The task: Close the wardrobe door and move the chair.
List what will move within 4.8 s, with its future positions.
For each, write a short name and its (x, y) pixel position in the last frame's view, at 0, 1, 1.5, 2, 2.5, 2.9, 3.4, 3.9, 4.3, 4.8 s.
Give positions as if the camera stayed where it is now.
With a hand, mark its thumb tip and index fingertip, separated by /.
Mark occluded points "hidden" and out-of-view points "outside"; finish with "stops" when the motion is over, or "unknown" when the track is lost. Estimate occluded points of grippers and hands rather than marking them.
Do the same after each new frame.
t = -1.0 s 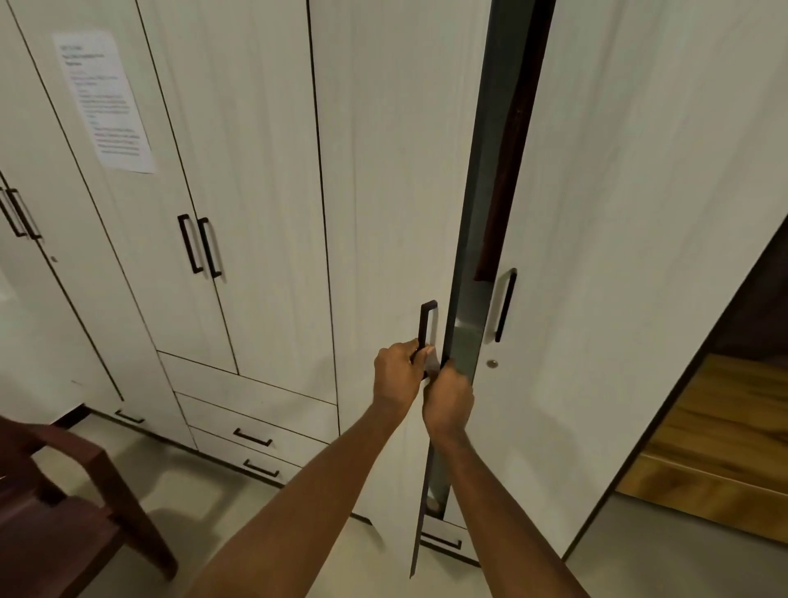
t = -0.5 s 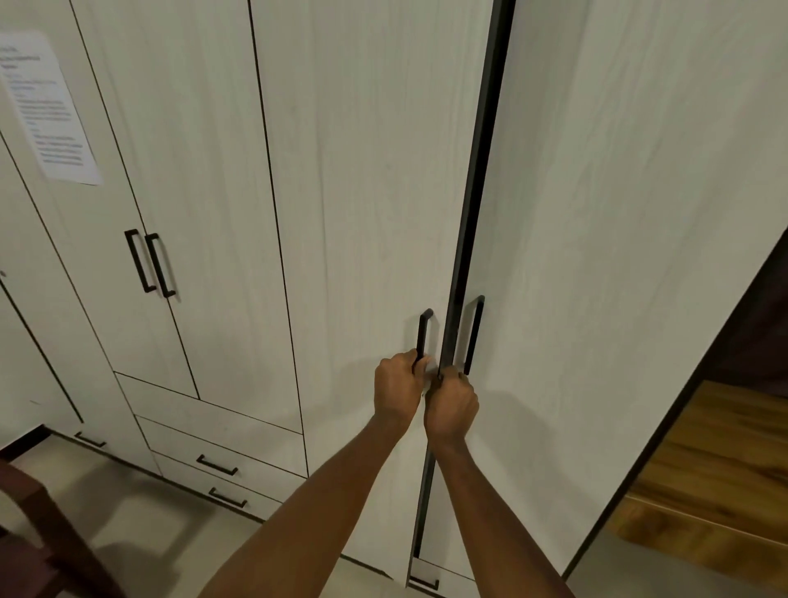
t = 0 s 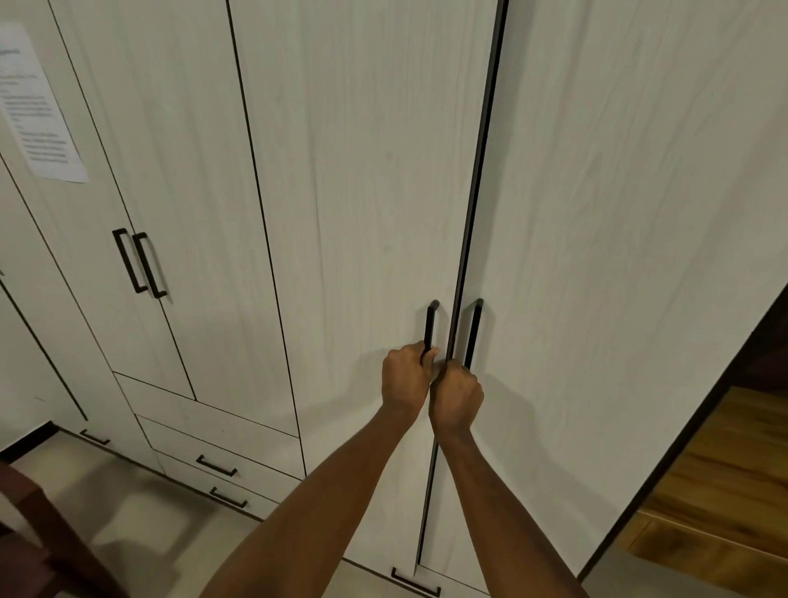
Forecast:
maroon plastic armchair: (31, 555) (31, 555) (31, 555) (31, 555) (31, 555) (31, 555) (31, 555) (31, 555) (31, 555) outside
left hand: (434, 346)/(429, 361) (442, 336)/(438, 344) (420, 363)/(419, 363) (276, 422)/(281, 406) outside outside outside outside outside outside
right hand: (439, 388)/(440, 385) (428, 376)/(435, 369) (425, 397)/(433, 380) (328, 429)/(333, 394) (11, 558)/(33, 500) outside outside outside outside outside

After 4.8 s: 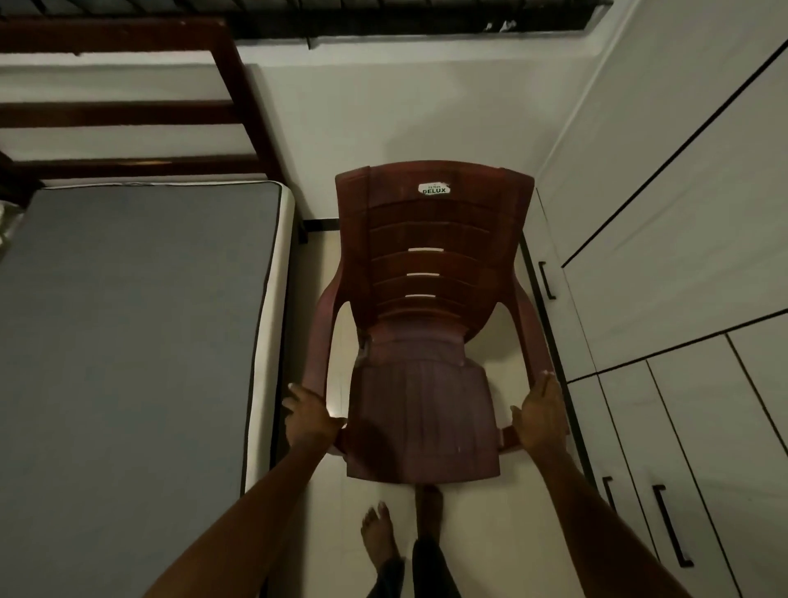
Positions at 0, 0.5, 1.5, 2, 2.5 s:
maroon plastic armchair: (421, 333) (420, 331) (398, 237) (395, 210) (392, 197)
left hand: (349, 424)/(293, 389) (327, 418)/(303, 412) (316, 277)/(301, 280) (321, 242)/(301, 238) (320, 224)/(296, 217)
right hand: (513, 416)/(550, 382) (531, 417)/(560, 408) (485, 270)/(508, 263) (478, 231)/(499, 225) (471, 213)/(492, 208)

